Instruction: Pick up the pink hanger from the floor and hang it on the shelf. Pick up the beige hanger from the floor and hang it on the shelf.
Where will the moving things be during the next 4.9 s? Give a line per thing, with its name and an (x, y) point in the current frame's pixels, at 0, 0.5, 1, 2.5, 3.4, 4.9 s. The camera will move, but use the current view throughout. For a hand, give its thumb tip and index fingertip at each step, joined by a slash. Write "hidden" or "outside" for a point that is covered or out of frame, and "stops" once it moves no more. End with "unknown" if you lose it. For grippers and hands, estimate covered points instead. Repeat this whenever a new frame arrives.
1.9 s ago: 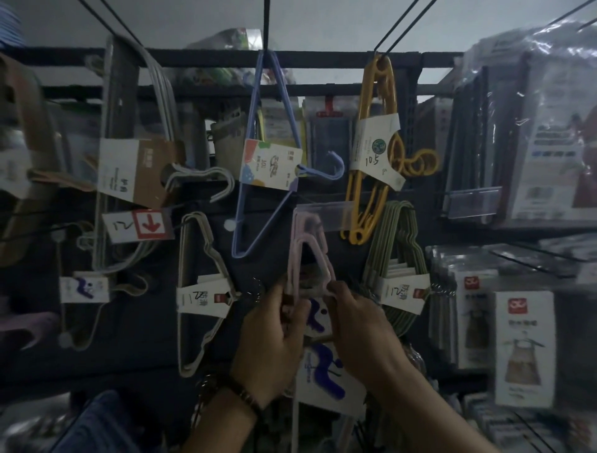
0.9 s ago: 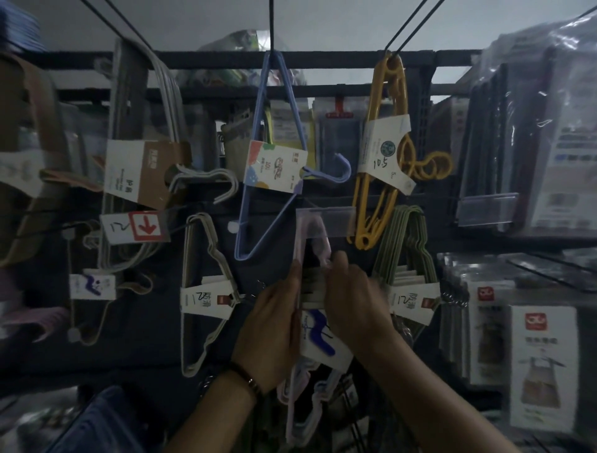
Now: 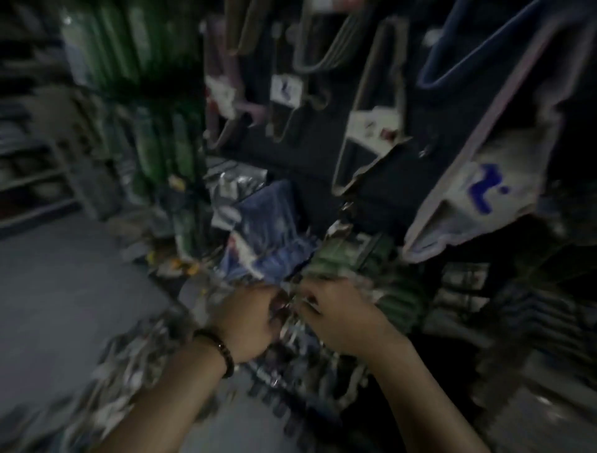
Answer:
beige hanger bundle: hidden (117, 403) (117, 403) (90, 407) (91, 406) (110, 429)
left hand: (285, 316)/(285, 308) outside outside (72, 452)/(76, 447) (87, 436)/(102, 434) (116, 431)/(118, 430)
right hand: (295, 300)/(306, 306) outside outside (116, 386)/(115, 389) (83, 392)/(95, 370) (103, 426)/(115, 422)

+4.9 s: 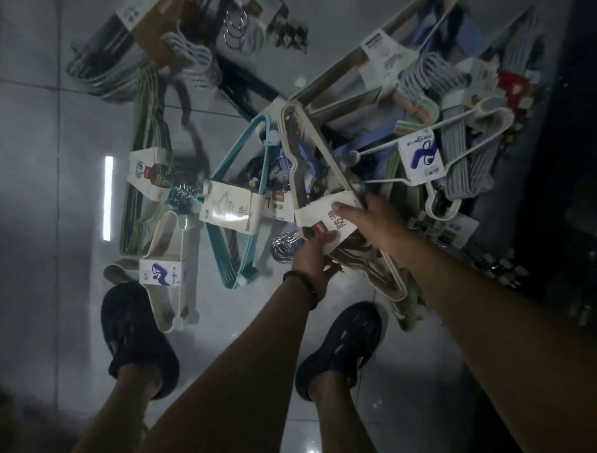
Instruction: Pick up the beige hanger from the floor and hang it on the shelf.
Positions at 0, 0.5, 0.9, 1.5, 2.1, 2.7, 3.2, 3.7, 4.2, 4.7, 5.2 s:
beige hanger bundle: (331, 215) (352, 211) hidden hidden hidden hidden hidden hidden hidden hidden hidden
beige hanger bundle: (334, 234) (347, 228) hidden hidden hidden hidden hidden hidden hidden hidden hidden
left hand: (340, 236)/(340, 233) (347, 231)/(326, 215) unknown
right hand: (332, 206)/(342, 207) (373, 211)/(377, 207) unknown

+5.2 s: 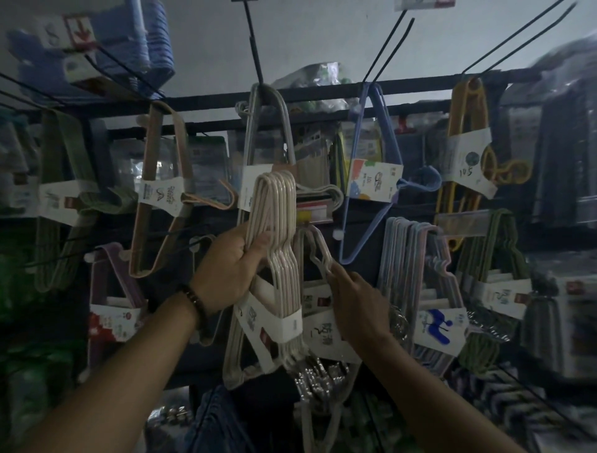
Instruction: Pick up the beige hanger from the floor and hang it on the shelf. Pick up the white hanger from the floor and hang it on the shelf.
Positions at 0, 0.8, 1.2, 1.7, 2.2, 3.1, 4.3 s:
beige hanger bundle: (326, 333) (296, 313) (296, 313) (296, 313) (296, 313) (296, 313) hidden
beige hanger bundle: (268, 308) (272, 399) (301, 393) (333, 379) (328, 352) (301, 320) hidden
price tag with red arrow: (313, 210) (313, 210) (313, 210) (312, 234) (311, 212) (308, 234) hidden
left hand: (265, 231)/(276, 242) (258, 306)/(261, 326) (278, 297)/(276, 323) (290, 253)/(304, 223) (286, 209)/(290, 209) (254, 364)/(259, 364) unknown
right hand: (333, 280)/(331, 262) (288, 316)/(283, 323) (300, 319)/(310, 329) (332, 312)/(335, 300) (334, 301)/(338, 264) (294, 324)/(295, 299) unknown

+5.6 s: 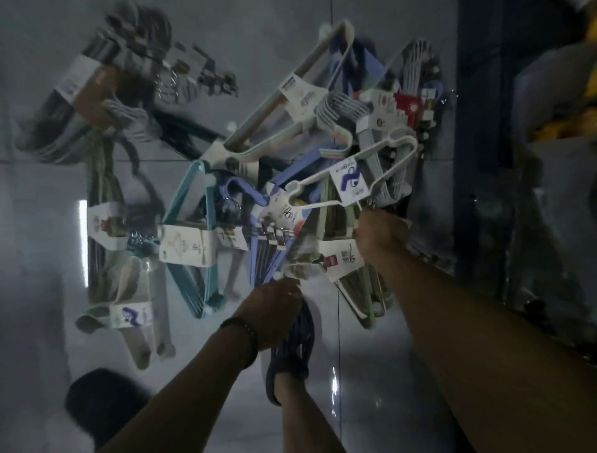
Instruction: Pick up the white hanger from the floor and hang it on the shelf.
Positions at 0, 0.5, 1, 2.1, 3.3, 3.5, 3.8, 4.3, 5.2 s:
white hanger bundle: (349, 180) (271, 192) (53, 332) (37, 366) (98, 341) (101, 356) (29, 414) hidden hidden
white hanger bundle: (132, 315) (132, 315) (132, 315) (132, 315) (122, 330) (122, 345) (79, 385) hidden hidden
left hand: (295, 298)/(296, 298) (240, 252)/(223, 235) (119, 365)/(108, 347) (48, 347)/(43, 310) (116, 341)/(138, 342) (120, 371)/(130, 356) (66, 415)/(75, 388) unknown
right hand: (368, 234)/(369, 227) (326, 253)/(340, 248) (154, 352)/(144, 347) (92, 339)/(106, 344) (116, 315)/(148, 320) (123, 329)/(138, 344) (76, 364)/(112, 382) unknown

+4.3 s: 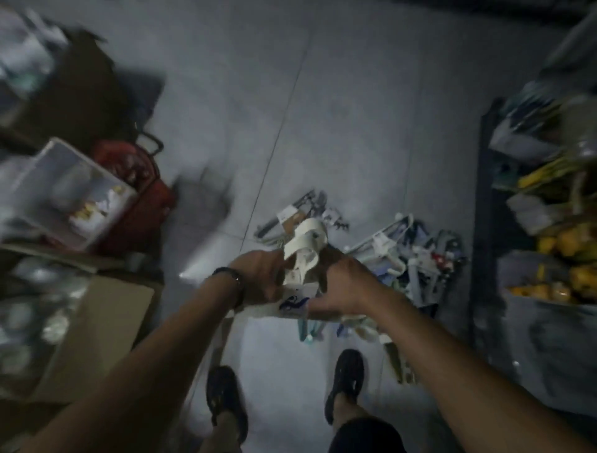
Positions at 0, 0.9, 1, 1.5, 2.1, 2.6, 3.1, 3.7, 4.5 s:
white hanger bundle: (292, 301) outside outside hidden hidden hidden hidden hidden hidden
left hand: (284, 287)/(284, 266) outside unknown
right hand: (300, 303)/(310, 267) outside unknown

